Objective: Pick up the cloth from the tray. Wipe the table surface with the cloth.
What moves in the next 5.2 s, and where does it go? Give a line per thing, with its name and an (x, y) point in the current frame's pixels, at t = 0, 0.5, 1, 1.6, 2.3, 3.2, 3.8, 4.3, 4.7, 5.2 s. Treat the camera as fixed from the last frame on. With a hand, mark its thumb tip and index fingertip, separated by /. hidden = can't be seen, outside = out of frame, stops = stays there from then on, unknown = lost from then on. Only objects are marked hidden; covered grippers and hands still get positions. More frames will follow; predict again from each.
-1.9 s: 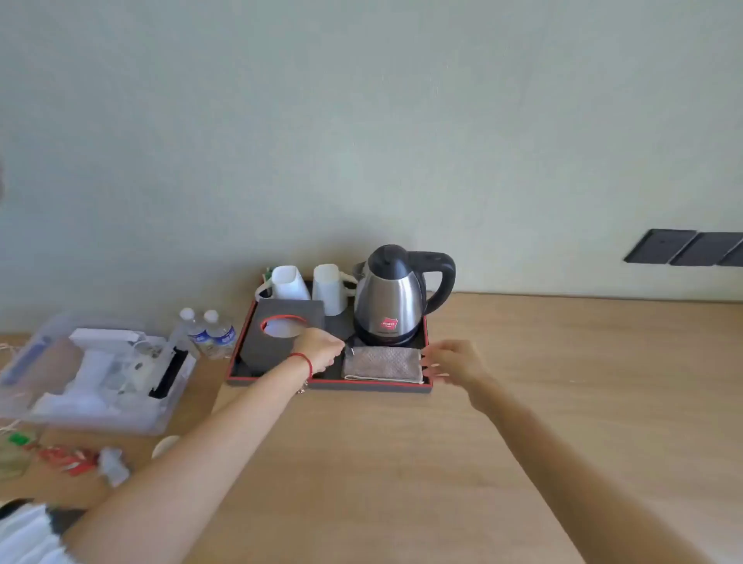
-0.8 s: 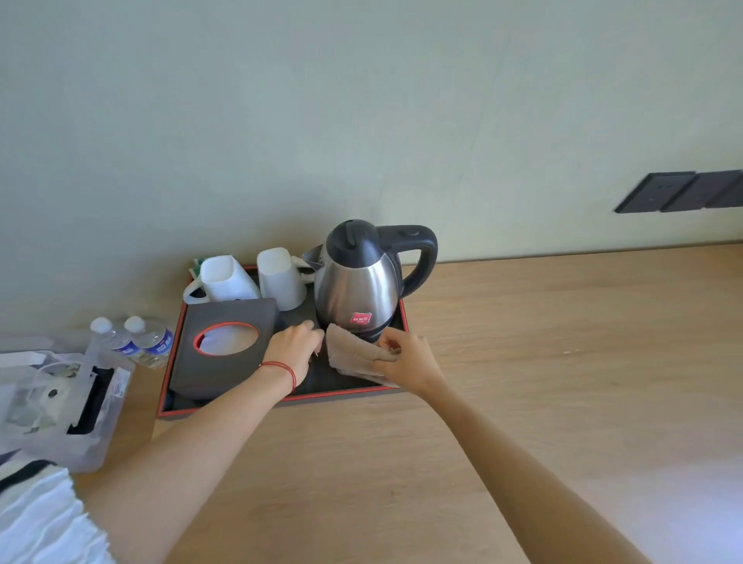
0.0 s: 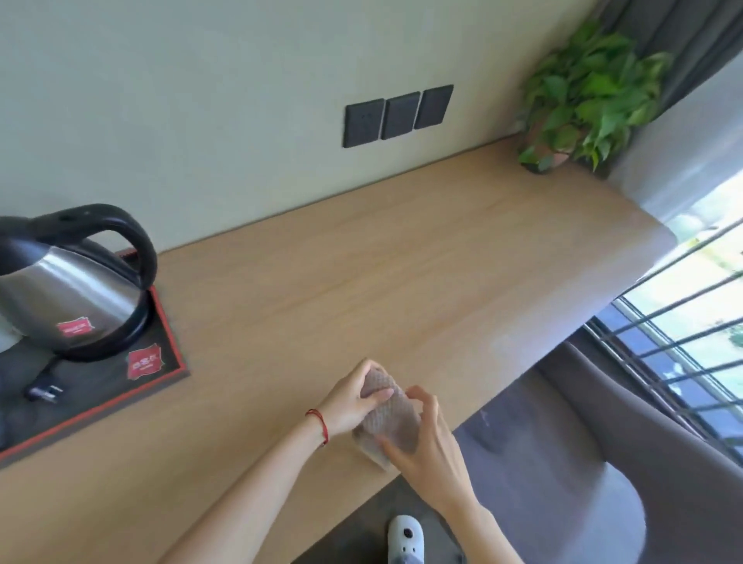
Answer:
beige cleaning cloth: (388, 421) (470, 379) (532, 388) (535, 317) (490, 349) (526, 322) (506, 331) (510, 334) (526, 348) (533, 336)
left hand: (393, 387)/(385, 381) (479, 357)/(466, 345) (466, 369)/(462, 352) (457, 370)/(456, 352) (453, 370)/(446, 353) (426, 385)/(422, 359) (429, 391)/(419, 369) (430, 388)/(422, 365) (419, 394)/(422, 363) (417, 393)/(421, 363)
right hand: (375, 437)/(404, 393) (470, 412)/(475, 383) (541, 388)/(537, 373) (538, 330)/(527, 309) (482, 368)/(475, 338) (527, 337)/(515, 308) (509, 348)/(491, 322) (515, 353)/(496, 327) (549, 363)/(518, 345) (556, 353)/(528, 332)

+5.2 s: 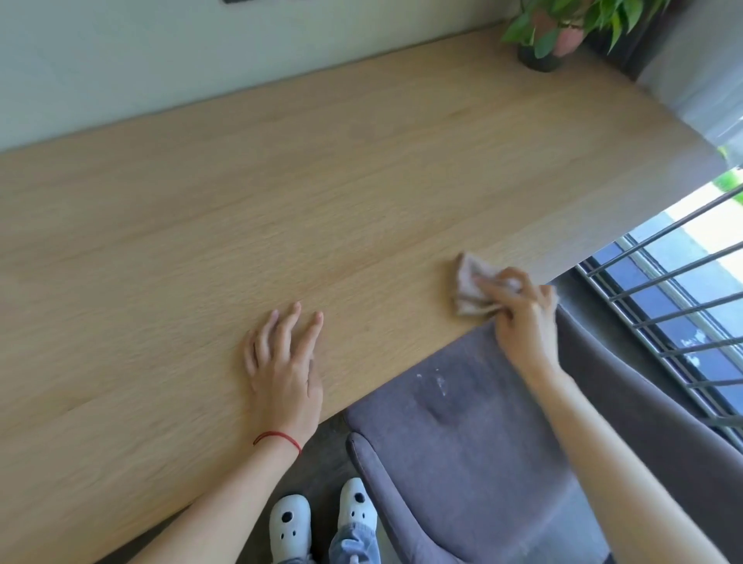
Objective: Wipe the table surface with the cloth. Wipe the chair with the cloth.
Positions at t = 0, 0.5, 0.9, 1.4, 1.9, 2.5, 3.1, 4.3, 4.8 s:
beige cleaning cloth: (486, 286) (408, 372) (388, 365) (470, 406) (481, 405) (457, 386) (421, 409) (453, 404) (429, 386)
left hand: (304, 358)/(316, 318) (306, 360)/(316, 318) (304, 364)/(318, 319) (327, 371)/(335, 338) (391, 478)/(379, 450) (391, 487)/(394, 470) (391, 484)/(394, 468) stops
right hand: (516, 310)/(480, 280) (429, 390)/(391, 367) (408, 386)/(373, 356) (471, 412)/(472, 407) (484, 412)/(480, 396) (456, 397)/(444, 373) (425, 423)/(398, 404) (456, 416)/(434, 399) (422, 398)/(411, 374)

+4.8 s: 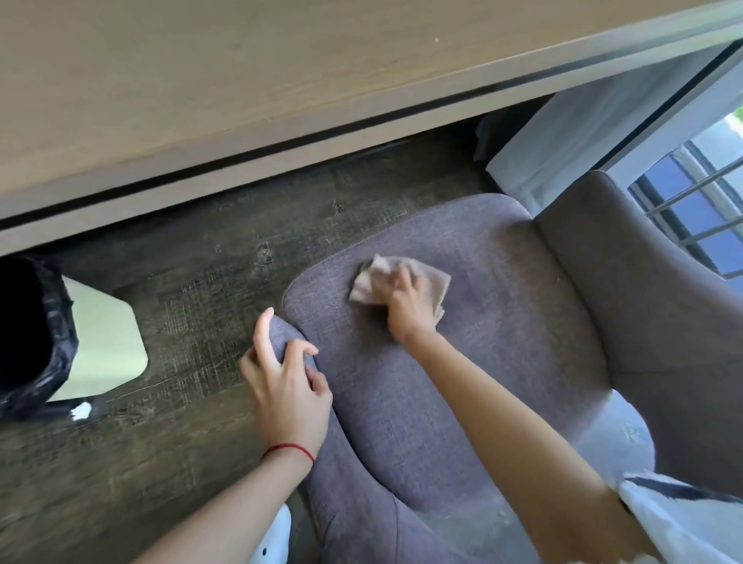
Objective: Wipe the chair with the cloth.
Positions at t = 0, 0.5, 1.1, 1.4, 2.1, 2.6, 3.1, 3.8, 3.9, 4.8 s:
beige cleaning cloth: (401, 286) (430, 268) (425, 308) (423, 312) outside hidden outside outside outside outside
right hand: (388, 300)/(380, 269) (417, 282)/(417, 250) (413, 316)/(405, 287) (413, 329)/(405, 294) outside unknown

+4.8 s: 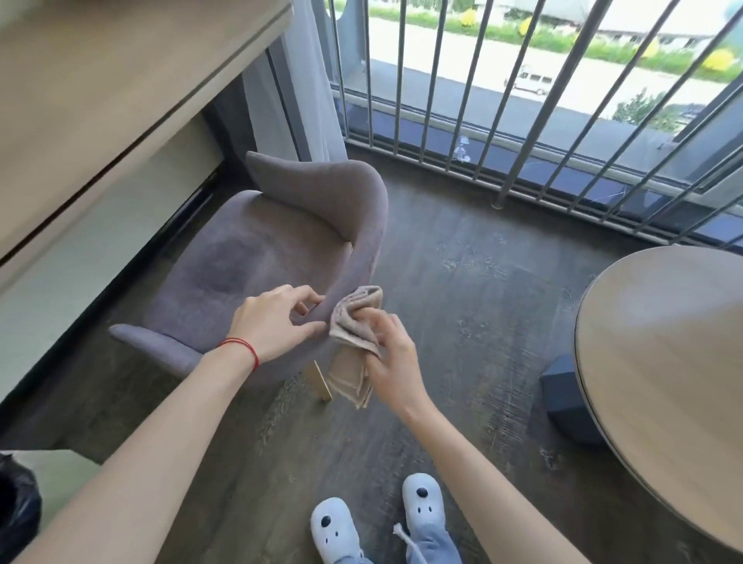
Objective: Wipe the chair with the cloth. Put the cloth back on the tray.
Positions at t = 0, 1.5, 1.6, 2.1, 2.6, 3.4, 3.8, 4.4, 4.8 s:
beige cleaning cloth: (354, 340) (371, 239) (386, 225) (368, 238) (331, 285) outside hidden outside outside
left hand: (327, 319)/(322, 304) (319, 322)/(323, 301) (320, 320)/(324, 300) (316, 318)/(322, 299) (341, 276)/(330, 267) outside unknown
right hand: (368, 346)/(352, 315) (388, 271)/(360, 244) (395, 246)/(371, 219) (373, 268)/(350, 239) (336, 333)/(338, 284) outside outside outside outside

